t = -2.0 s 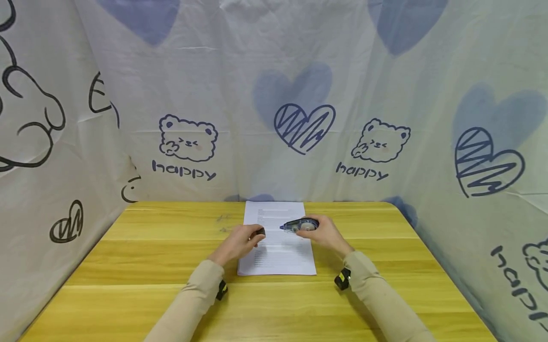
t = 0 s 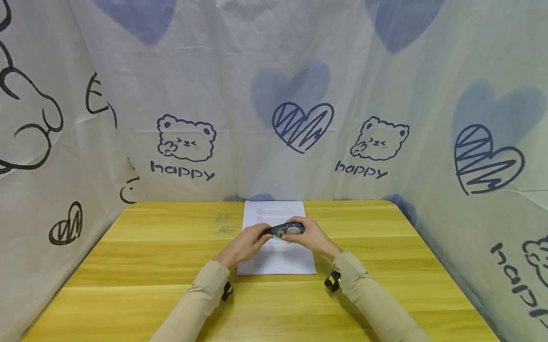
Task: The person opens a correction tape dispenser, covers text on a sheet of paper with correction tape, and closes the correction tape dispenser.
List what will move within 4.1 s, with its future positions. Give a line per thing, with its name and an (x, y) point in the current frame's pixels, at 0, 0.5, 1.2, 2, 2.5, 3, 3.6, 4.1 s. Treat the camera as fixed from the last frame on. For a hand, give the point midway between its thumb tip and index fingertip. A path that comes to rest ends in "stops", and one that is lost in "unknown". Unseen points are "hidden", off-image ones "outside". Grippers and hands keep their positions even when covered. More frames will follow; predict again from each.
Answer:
blue correction tape dispenser: (287, 229) (283, 229) (274, 232) (267, 230) (250, 225) (233, 229) (210, 239) hidden
small dark dispenser cap: (266, 232) (261, 229) (258, 221) (260, 216) (247, 210) (232, 214) (211, 222) hidden
left hand: (271, 231) (268, 228) (264, 217) (268, 214) (257, 219) (241, 223) (221, 230) unknown
right hand: (280, 229) (282, 230) (275, 240) (266, 243) (277, 238) (287, 231) (301, 226) unknown

